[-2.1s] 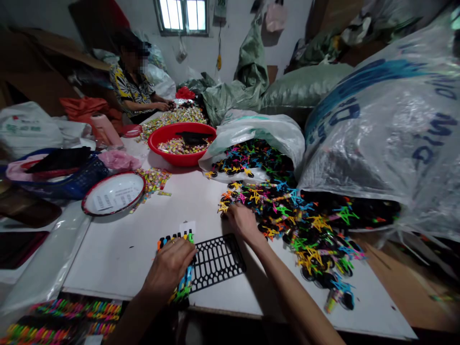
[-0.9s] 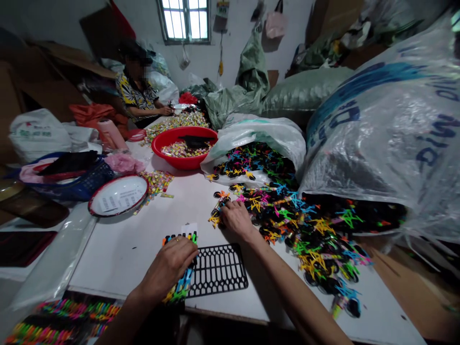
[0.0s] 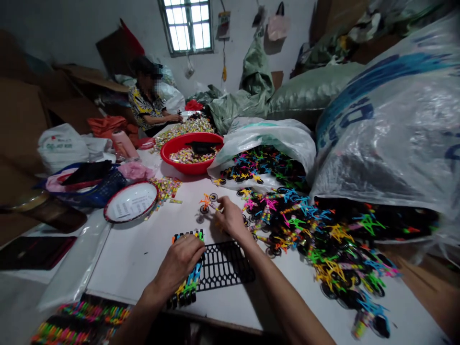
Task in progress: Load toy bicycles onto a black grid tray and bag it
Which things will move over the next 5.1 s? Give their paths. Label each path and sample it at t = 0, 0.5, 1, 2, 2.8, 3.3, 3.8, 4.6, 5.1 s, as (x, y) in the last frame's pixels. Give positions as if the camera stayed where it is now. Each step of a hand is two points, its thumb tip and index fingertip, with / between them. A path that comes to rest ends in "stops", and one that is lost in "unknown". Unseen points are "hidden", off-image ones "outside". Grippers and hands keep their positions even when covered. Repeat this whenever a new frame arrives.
black grid tray: (212, 267) (203, 269) (207, 269) (209, 272) (210, 267) (212, 276) (196, 260) (200, 263) (204, 264)
orange toy bicycle: (209, 203) (229, 251) (209, 283) (202, 279) (201, 278) (202, 285) (189, 267) hidden hidden
yellow toy bicycle: (221, 227) (221, 227) (221, 227) (226, 226) (211, 248) hidden hidden hidden hidden
blue and pink toy bicycle: hidden (233, 220) (233, 220) (233, 220) (233, 220) (237, 215) (226, 232) (200, 272) (204, 273)
left hand: (204, 247)/(203, 251) (197, 250)/(200, 247) (202, 291)/(207, 281) (199, 249)/(199, 253) (210, 252)/(212, 250) (208, 255)/(211, 258) (191, 257)/(195, 249) (200, 286)/(205, 277) (207, 280)/(205, 285)
right hand: (217, 212)/(217, 202) (215, 265)/(217, 264) (207, 287)/(200, 282) (223, 237)/(229, 235) (213, 257)/(206, 255) (240, 206)/(238, 210) unknown

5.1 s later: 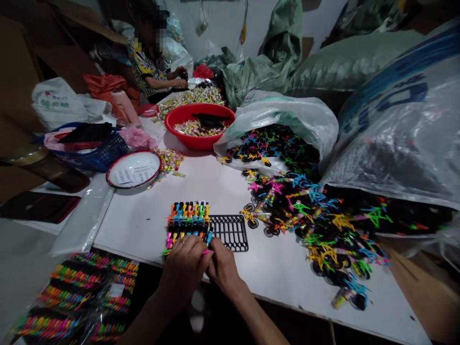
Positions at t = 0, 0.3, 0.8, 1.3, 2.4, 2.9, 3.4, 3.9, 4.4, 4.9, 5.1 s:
yellow toy bicycle: (249, 215) (249, 215) (249, 215) (249, 215) (250, 213) (230, 208) (215, 214) (223, 226) (226, 214) (217, 215) (212, 215)
left hand: (209, 248)/(207, 252) (204, 254)/(210, 251) (204, 251)/(209, 254) (197, 230)/(201, 222) (190, 214)/(192, 209) (170, 202)/(177, 197) (213, 216)/(210, 196) (230, 225)/(227, 202) (208, 223)/(215, 221) (214, 221)/(217, 221) (213, 222)/(216, 220)
right hand: (210, 250)/(206, 253) (209, 249)/(206, 252) (210, 250)/(207, 252) (220, 236)/(215, 232) (242, 225)/(236, 225) (234, 215)/(236, 212) (224, 226)/(221, 224) (214, 242)/(220, 246) (215, 222)/(214, 220) (216, 225)/(211, 222) (246, 212)/(240, 212)

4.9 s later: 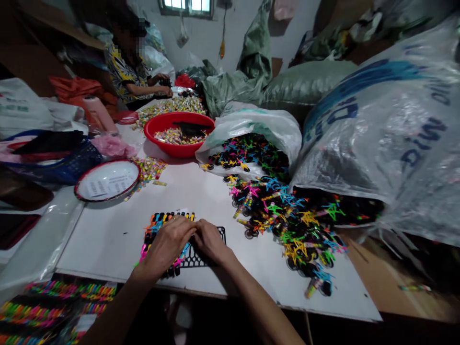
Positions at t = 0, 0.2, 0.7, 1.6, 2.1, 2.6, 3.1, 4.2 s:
black grid tray: (186, 247) (187, 246) (188, 249) (178, 246) (176, 249) stops
blue and pink toy bicycle: hidden (183, 255) (184, 255) (173, 254) (173, 252) (173, 250) hidden hidden
yellow toy bicycle: (198, 221) (193, 222) (194, 220) (183, 217) (182, 218) (180, 219) (182, 221) hidden
pink toy bicycle: hidden hidden (225, 199) (219, 220) (210, 225) (206, 244) (188, 252) (177, 259)
pink toy bicycle: hidden hidden hidden (224, 195) (224, 195) (224, 195) (224, 195) (206, 210)
left hand: (195, 227)/(199, 227) (195, 229)/(198, 227) (192, 230)/(196, 230) (182, 226)/(188, 223) (204, 236)/(199, 235) (179, 252)/(178, 242) (182, 262)/(187, 255) (181, 232)/(186, 232)
right hand: (199, 231)/(194, 229) (228, 216)/(222, 216) (233, 230)/(230, 229) (221, 230)/(221, 231) (210, 242)/(209, 240) (199, 252)/(200, 253) (190, 263)/(184, 260) (214, 219)/(212, 215)

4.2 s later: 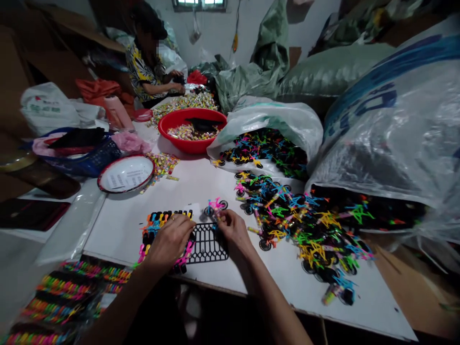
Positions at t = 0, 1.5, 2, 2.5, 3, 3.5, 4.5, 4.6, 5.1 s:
black grid tray: (187, 243) (182, 247) (176, 243) (180, 240) (178, 244) (180, 250) (177, 254) stops
pink toy bicycle: (216, 206) (190, 220) (183, 219) (187, 216) (189, 222) (187, 225) (187, 224) (185, 226) hidden
blue toy bicycle: (249, 205) (219, 218) (196, 253) (194, 248) (190, 256) (173, 271) (178, 267) (177, 269) (181, 270)
blue toy bicycle: hidden hidden hidden hidden hidden hidden (219, 204) (217, 204) (212, 226)
left hand: (192, 227)/(197, 227) (192, 227)/(195, 227) (185, 257)/(193, 250) (197, 257)/(200, 257) (185, 266)/(193, 259) (174, 250)/(180, 245) (187, 235)/(191, 236) (188, 235)/(192, 236) (190, 232)/(197, 233)
right hand: (224, 216)/(222, 212) (225, 228)/(226, 230) (196, 255)/(195, 256) (200, 259)/(195, 258) (202, 257)/(198, 255) (247, 200)/(243, 199) (223, 218)/(219, 215) (221, 216)/(222, 214) (207, 234)/(204, 231)

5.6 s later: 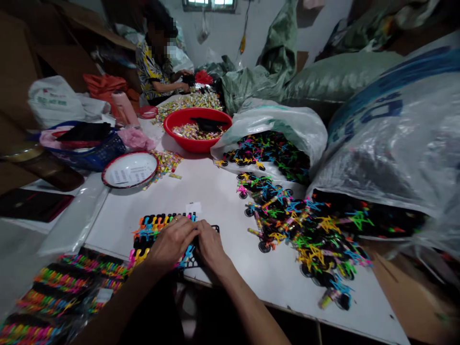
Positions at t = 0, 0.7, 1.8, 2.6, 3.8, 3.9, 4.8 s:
pink and green toy bicycle: (242, 190) (231, 197) (211, 246) (199, 245) (197, 248) (196, 249) (192, 253)
blue toy bicycle: hidden hidden hidden hidden (214, 194) (212, 195) (216, 226)
left hand: (197, 232)/(200, 231) (197, 233)/(200, 232) (194, 222)/(200, 224) (198, 258)/(205, 251) (189, 261)/(198, 261) (188, 259)/(196, 260) (223, 215)/(218, 225)
right hand: (201, 239)/(193, 234) (236, 206)/(229, 202) (200, 250)/(199, 249) (199, 255)/(195, 256) (226, 198)/(221, 197) (212, 202)/(210, 202) (233, 231)/(227, 234)

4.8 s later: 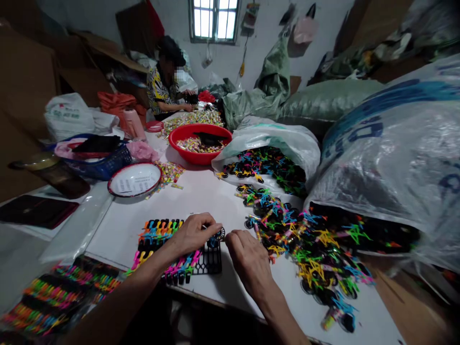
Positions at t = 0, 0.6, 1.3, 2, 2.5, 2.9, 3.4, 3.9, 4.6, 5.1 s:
black grid tray: (179, 255) (181, 253) (183, 256) (186, 254) (189, 257) (184, 245) (184, 243) (180, 242) (183, 244) (186, 245)
pink and green toy bicycle: (193, 262) (196, 260) (198, 265) (200, 268) (202, 268) (197, 252) hidden hidden hidden hidden
blue toy bicycle: (216, 236) (212, 228) (207, 232) (209, 231) (211, 231) (203, 218) (203, 219) (201, 220) (203, 221) (205, 222)
blue toy bicycle: hidden hidden hidden hidden (231, 222) (224, 223) (210, 251) (203, 248) (205, 251) (205, 254)
green toy bicycle: hidden hidden hidden hidden (247, 197) (247, 197) (247, 197) (247, 197) (239, 197) (232, 214)
left hand: (223, 225)/(218, 235) (198, 235)/(206, 236) (207, 242)/(209, 242) (206, 242)/(211, 247) (207, 241)/(211, 245) (202, 228)/(207, 230) (198, 255)/(205, 250) (203, 260)/(204, 258) (198, 261)/(204, 260) (181, 252)/(184, 247)
right hand: (233, 242)/(227, 244) (205, 239)/(203, 236) (207, 247)/(205, 246) (249, 210)/(245, 210) (230, 231)/(228, 232) (221, 236)/(221, 237) (209, 261)/(207, 262) (205, 259)/(201, 259) (235, 203)/(231, 200) (233, 224)/(232, 224)

